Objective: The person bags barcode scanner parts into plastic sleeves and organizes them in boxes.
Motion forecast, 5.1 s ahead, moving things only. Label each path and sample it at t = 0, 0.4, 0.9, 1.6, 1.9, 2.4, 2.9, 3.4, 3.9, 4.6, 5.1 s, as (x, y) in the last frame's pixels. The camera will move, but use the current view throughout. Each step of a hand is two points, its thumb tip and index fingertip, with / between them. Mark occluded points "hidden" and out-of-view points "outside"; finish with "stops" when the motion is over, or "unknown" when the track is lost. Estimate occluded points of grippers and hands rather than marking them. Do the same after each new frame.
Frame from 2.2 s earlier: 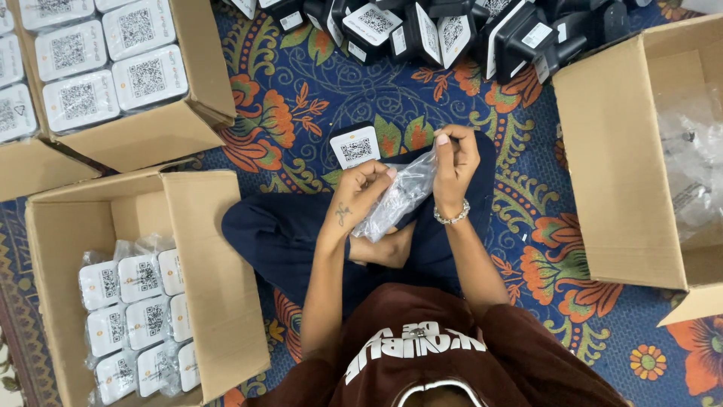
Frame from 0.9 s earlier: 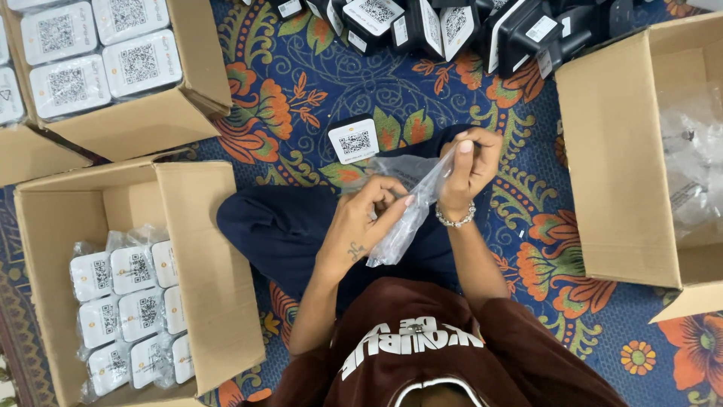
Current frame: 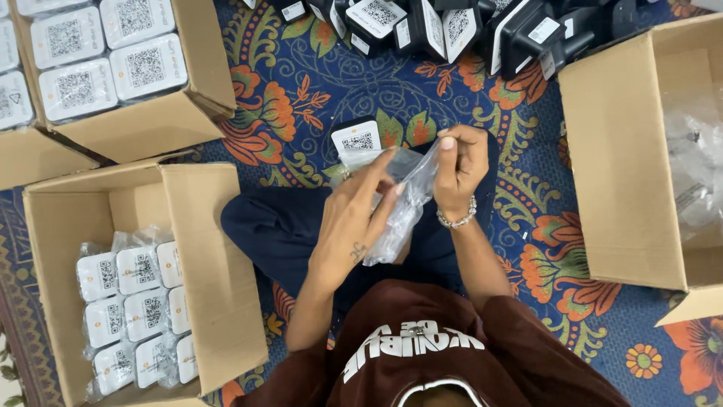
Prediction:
clear plastic sleeve: (398, 203) (376, 183) (324, 171) (376, 158) (417, 190) (438, 172) (439, 157) (441, 135) (452, 149) (445, 163) (439, 158)
left hand: (398, 188)/(393, 147) (352, 132)/(361, 139) (327, 139)/(326, 123) (350, 121)/(345, 109) (342, 131)/(344, 132) (371, 141)/(374, 135) (374, 122)/(374, 109) (378, 101)/(375, 85) (377, 166)/(383, 168) (380, 201)/(379, 174) (378, 208)/(370, 169)
right hand: (449, 138)/(450, 136) (441, 138)/(436, 106) (398, 233)/(416, 188) (359, 197)/(377, 170) (484, 160)/(515, 152) (510, 151)/(515, 148) (520, 130)/(528, 129) (509, 170)/(496, 174) (491, 195)/(494, 196) (501, 160)/(506, 170) (508, 140)/(503, 142)

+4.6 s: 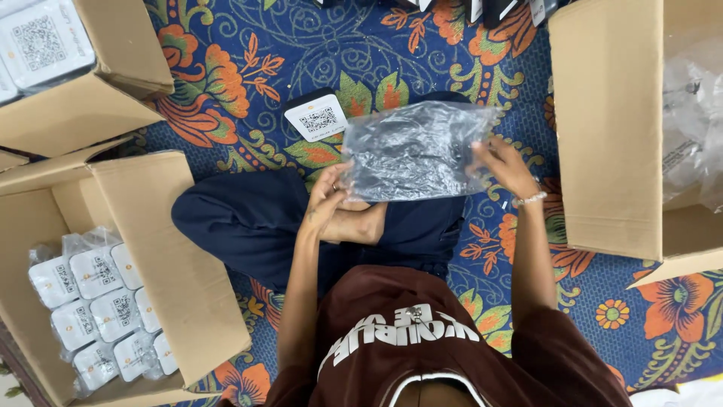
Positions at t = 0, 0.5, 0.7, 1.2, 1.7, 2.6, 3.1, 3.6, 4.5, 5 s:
clear plastic sleeve: (416, 151) (409, 146) (384, 148) (294, 204) (258, 181) (243, 152) (227, 153) (233, 168) (264, 111) (261, 114)
black scanner with white QR face: (315, 118) (315, 118) (315, 118) (315, 118) (315, 118) (329, 119) (394, 94) (361, 109) (358, 117) (338, 132)
left hand: (347, 194)/(346, 166) (346, 204)/(334, 161) (316, 210)/(299, 173) (314, 142)/(316, 109) (338, 70)/(317, 66) (301, 118)/(301, 113) (306, 122)/(302, 105) (320, 135)/(315, 115) (342, 164)/(336, 150) (363, 148)/(356, 126)
right hand: (475, 146)/(480, 156) (482, 125)/(477, 126) (460, 102)/(456, 101) (338, 92)/(332, 89) (324, 69)/(331, 65) (322, 98)/(319, 87) (429, 78)/(406, 82) (381, 90)/(369, 98) (396, 101)/(381, 101) (373, 151)/(376, 125)

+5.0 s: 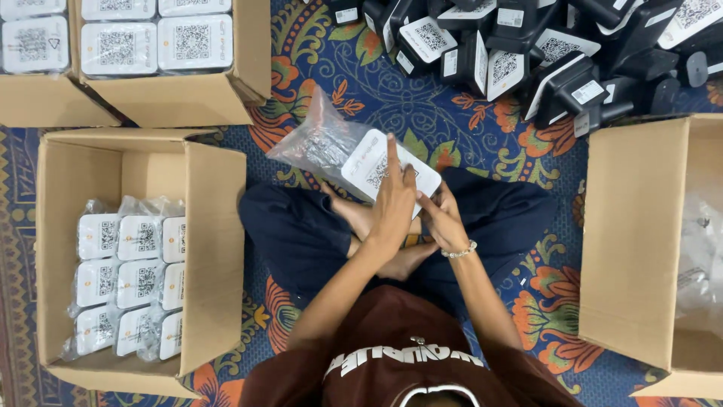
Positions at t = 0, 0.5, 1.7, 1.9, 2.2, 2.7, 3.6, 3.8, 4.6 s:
clear plastic sleeve: (328, 145) (381, 167) (395, 166) (395, 159) (392, 148) (404, 158) (395, 166) (396, 155) (390, 176)
black scanner with white QR face: (390, 172) (379, 169) (391, 148) (392, 144) (393, 147) (404, 160) (395, 166) (396, 155) (390, 174)
left hand: (411, 190)/(408, 170) (431, 221)/(446, 190) (383, 195)/(382, 189) (374, 167)/(375, 148) (347, 163)/(348, 157) (380, 170)/(384, 152) (369, 167)/(399, 140) (375, 161)/(390, 133) (387, 188)/(376, 150)
right hand: (417, 194)/(423, 173) (402, 211)/(411, 188) (433, 217)/(428, 174) (435, 177)/(432, 174) (436, 152)/(440, 146) (427, 172)/(430, 149) (420, 171)/(419, 169) (420, 165)/(421, 163) (384, 186)/(375, 158)

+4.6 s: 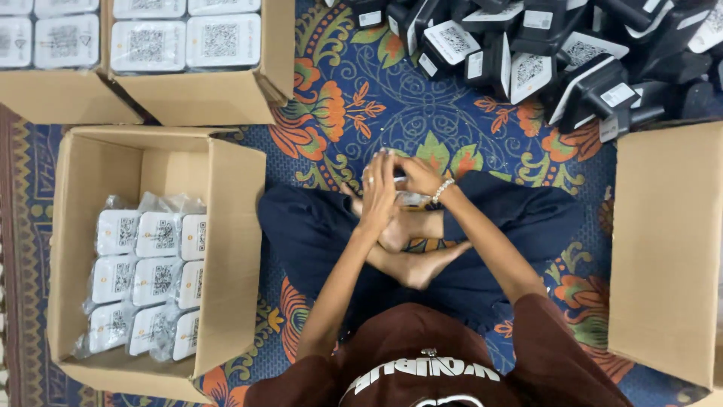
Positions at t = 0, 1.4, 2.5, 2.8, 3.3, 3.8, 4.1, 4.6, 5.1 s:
clear plastic sleeve: (400, 181) (95, 169) (130, 177) (110, 196) stops
black scanner with white QR face: (400, 179) (99, 179) (131, 181) (110, 199) stops
black scanner with white QR face: (450, 44) (450, 44) (450, 44) (450, 44) (450, 44) outside (422, 15) (388, 136) (396, 167)
left hand: (397, 192)/(388, 154) (109, 180)/(77, 164) (103, 172)/(92, 170) (100, 142)/(68, 123) (345, 80)/(346, 38) (415, 56)/outside (420, 72)/(385, 23) (406, 157)/(348, 141) (418, 196)/(377, 176)
right hand: (393, 190)/(385, 162) (339, 199)/(343, 187) (325, 202)/(330, 190) (315, 198)/(317, 186) (395, 170)/(443, 148) (388, 172)/(441, 145) (391, 173)/(444, 148) (397, 175)/(447, 150) (517, 171)/(527, 150)

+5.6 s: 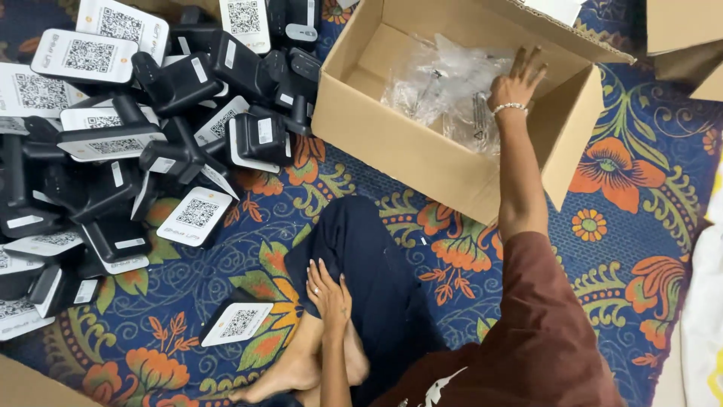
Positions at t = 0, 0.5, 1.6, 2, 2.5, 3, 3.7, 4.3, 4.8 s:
clear plastic sleeve: hidden (433, 23) (293, 362) (301, 361) (283, 350) (291, 357) (304, 344) (255, 349) (235, 372)
left hand: (341, 275)/(318, 259) (336, 265)/(308, 254) (231, 356)/(237, 322) (237, 345)/(248, 322) (218, 366)/(206, 357) (211, 374)/(213, 369) (187, 387)/(162, 395) (151, 358)/(164, 351) (164, 313)/(167, 320)
right hand: (499, 87)/(499, 88) (451, 29)/(447, 16) (323, 278)/(308, 269) (250, 300)/(239, 321) (257, 293)/(243, 277) (255, 297)/(249, 288) (252, 276)/(253, 273) (264, 314)/(241, 300) (325, 394)/(286, 347)

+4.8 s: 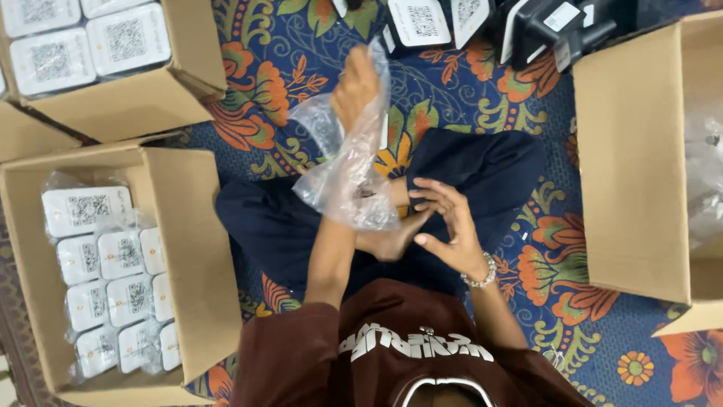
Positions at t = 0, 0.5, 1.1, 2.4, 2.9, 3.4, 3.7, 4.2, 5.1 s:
clear plastic sleeve: (345, 153) (371, 146) (374, 159) (468, 173) (470, 164) (460, 157) (456, 157) (465, 168) (358, 138)
left hand: (369, 54)/(361, 61) (398, 74)/(399, 78) (389, 80)/(391, 82) (407, 121)/(407, 123) (402, 106)/(401, 109) (405, 121)/(399, 122) (385, 145)/(385, 152) (394, 165)/(391, 155) (304, 215)/(280, 170)
right hand: (416, 241)/(432, 183) (351, 201)/(362, 168) (399, 172)/(403, 151) (555, 154)/(559, 151) (545, 192)/(518, 195) (496, 229)/(498, 225) (499, 231)/(504, 228) (544, 177)/(524, 181) (429, 62)/(418, 68)

